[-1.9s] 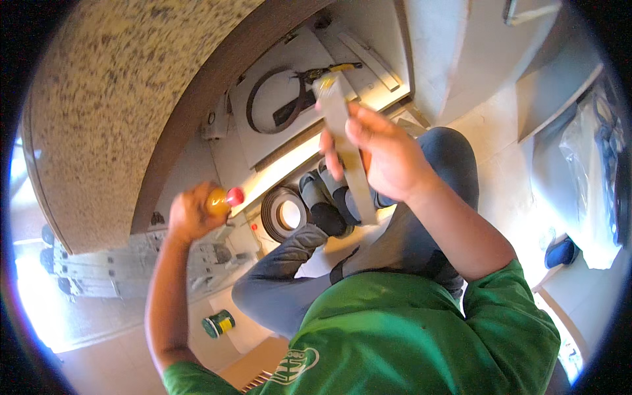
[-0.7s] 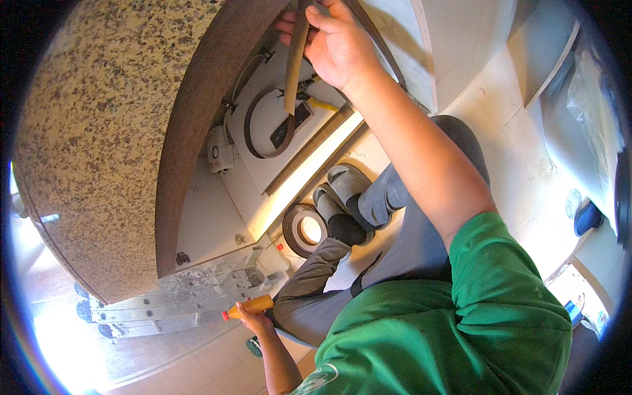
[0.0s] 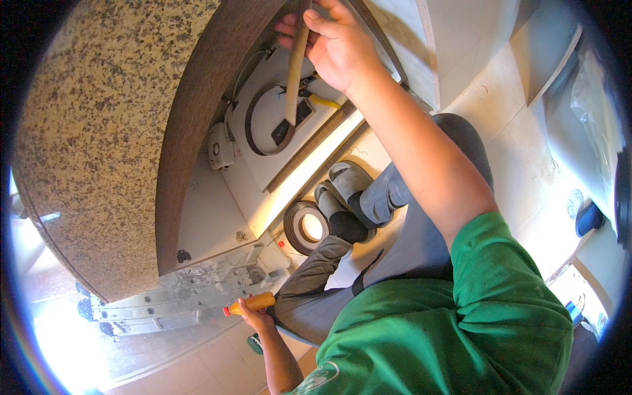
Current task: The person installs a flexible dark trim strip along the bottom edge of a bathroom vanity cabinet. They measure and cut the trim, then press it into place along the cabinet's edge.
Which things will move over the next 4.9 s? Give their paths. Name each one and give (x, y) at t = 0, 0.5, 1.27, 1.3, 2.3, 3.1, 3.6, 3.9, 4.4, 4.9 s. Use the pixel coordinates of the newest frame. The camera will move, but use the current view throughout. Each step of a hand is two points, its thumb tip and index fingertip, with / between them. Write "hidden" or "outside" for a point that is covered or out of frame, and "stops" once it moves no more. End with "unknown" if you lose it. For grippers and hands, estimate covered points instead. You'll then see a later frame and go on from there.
short dark trim strip: (295, 59) (291, 49) (289, 63) (287, 65) (305, 52) (289, 63) (272, 101) (312, 80) (303, 77) (307, 56)
right hand: (307, 10)/outside outside (291, 20)/(284, 2) (289, 23)/(282, 3) (309, 12)/outside (288, 35)/(282, 16) (263, 71)/(255, 49) (309, 44)/(316, 22) (293, 37)/(303, 5) (308, 18)/outside

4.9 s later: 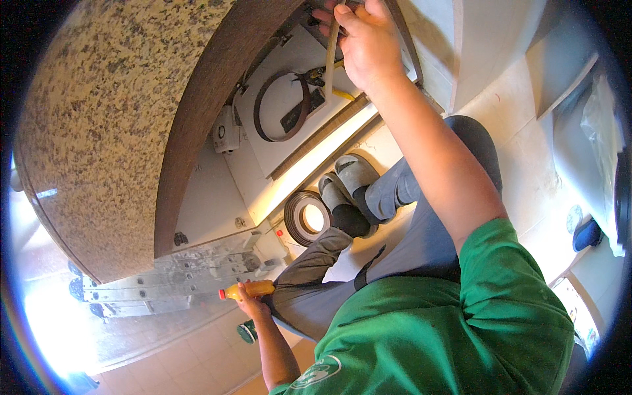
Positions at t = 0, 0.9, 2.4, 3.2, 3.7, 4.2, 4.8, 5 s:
short dark trim strip: (333, 43) (308, 53) (314, 49) (320, 42) (317, 41) (330, 46) (335, 42) (328, 41)
right hand: (338, 6)/outside (307, 25)/(308, 2) (316, 24)/(309, 2) (337, 2)/outside outside (333, 19)/outside (335, 10)/outside (324, 20)/outside

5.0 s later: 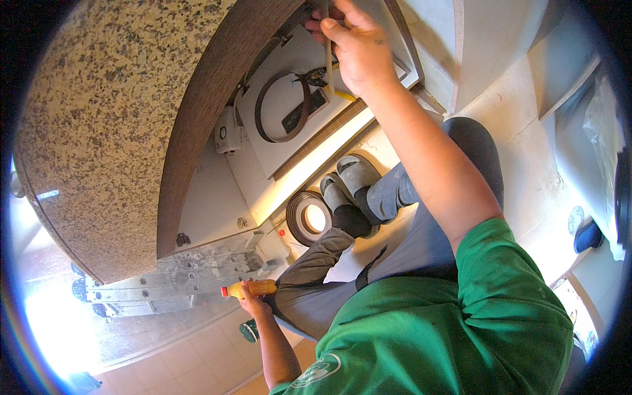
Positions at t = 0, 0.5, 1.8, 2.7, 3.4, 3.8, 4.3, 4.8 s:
short dark trim strip: (328, 42) (291, 103) (387, 55) (366, 42) (316, 93) (362, 75) (344, 81) (349, 37)
left hand: (242, 283)/(242, 282) (242, 283)/(242, 282) (252, 283)/(252, 281) stops
right hand: (324, 22)/outside (285, 66)/(281, 45) outside/(325, 9) (365, 5)/outside (305, 62)/(312, 37) (335, 25)/outside (331, 55)/(336, 31) (346, 5)/outside

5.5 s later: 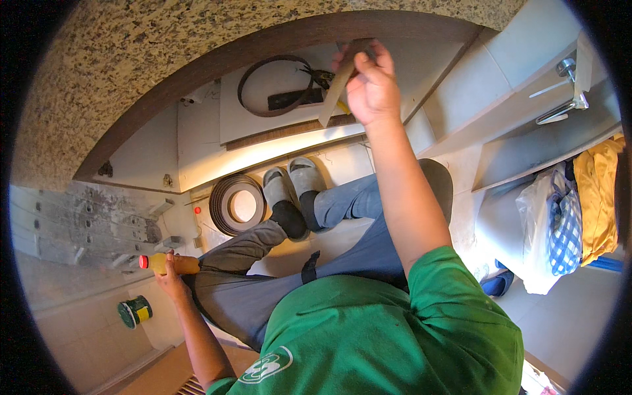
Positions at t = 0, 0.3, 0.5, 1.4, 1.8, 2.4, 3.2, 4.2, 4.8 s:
yellow glue bottle with red cap: (170, 264) (170, 265) (169, 263) (170, 264) (170, 264) (169, 263) (172, 258) (187, 137) (182, 144)
short dark trim strip: (341, 79) (367, 86) (375, 75) (403, 66) (390, 63) (396, 66) (331, 153) (251, 172) (212, 129)
left hand: (168, 256)/(166, 253) (167, 256)/(165, 254) (167, 255)/(165, 253) (168, 256)/(167, 253) (168, 255)/(165, 253) (167, 255)/(163, 253) (177, 249)/(171, 247) (203, 138)/(186, 142) (229, 235)/(226, 227)
right hand: (360, 58)/(367, 41) (388, 66)/(400, 54) (398, 57)/(411, 42) (436, 50)/(445, 40) (425, 47)/(434, 34) (432, 52)/(439, 38) (327, 126)/(316, 124) (263, 188)/(263, 179) (214, 138)/(223, 114)

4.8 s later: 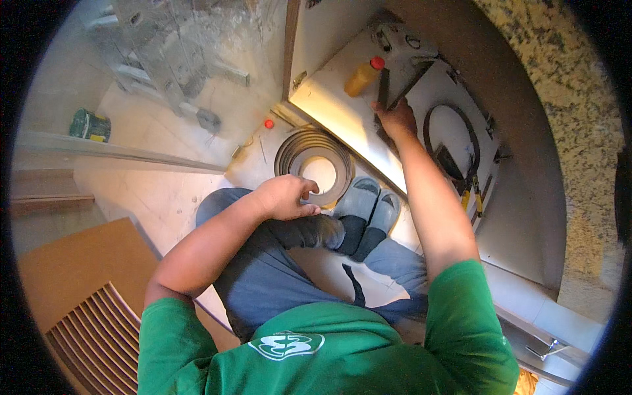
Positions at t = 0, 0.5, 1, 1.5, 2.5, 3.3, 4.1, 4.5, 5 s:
long dark wood-grain trim strip: hidden hidden hidden hidden hidden (442, 318) (411, 259) (410, 242) (408, 248)
left hand: (318, 214)/(312, 196) (314, 198)/(301, 196) outside unknown
right hand: (376, 107)/(400, 100) (362, 287)/(369, 269) (423, 274)/(430, 263) (410, 272)/(416, 258) (404, 273)/(410, 261) unknown

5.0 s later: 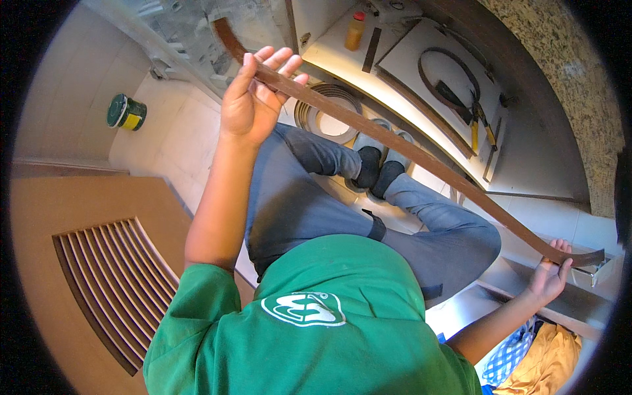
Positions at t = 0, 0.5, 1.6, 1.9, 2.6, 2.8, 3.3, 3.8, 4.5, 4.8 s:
long dark wood-grain trim strip: (417, 155) (411, 148) (402, 162) (403, 142) (399, 235) (395, 237) (387, 185) (394, 160) (407, 117) (406, 150)
left hand: (241, 56)/(269, 51) (226, 65)/(236, 67) (244, 67)/(244, 68) (245, 65)/(261, 65) (273, 89)/(278, 91) (264, 74)/(276, 83) (226, 59)/(236, 70) (256, 46)/(259, 52) (286, 56)/(291, 58) (286, 63)/(290, 64)
right hand: (570, 260)/(567, 245) (563, 259)/(562, 245) (558, 262)/(559, 247) (557, 254)/(554, 244) (542, 246)/(537, 234) (540, 248)/(538, 231) (529, 243)/(528, 233) (505, 251)/(514, 242) (520, 210)/(527, 220) (519, 214)/(530, 207)

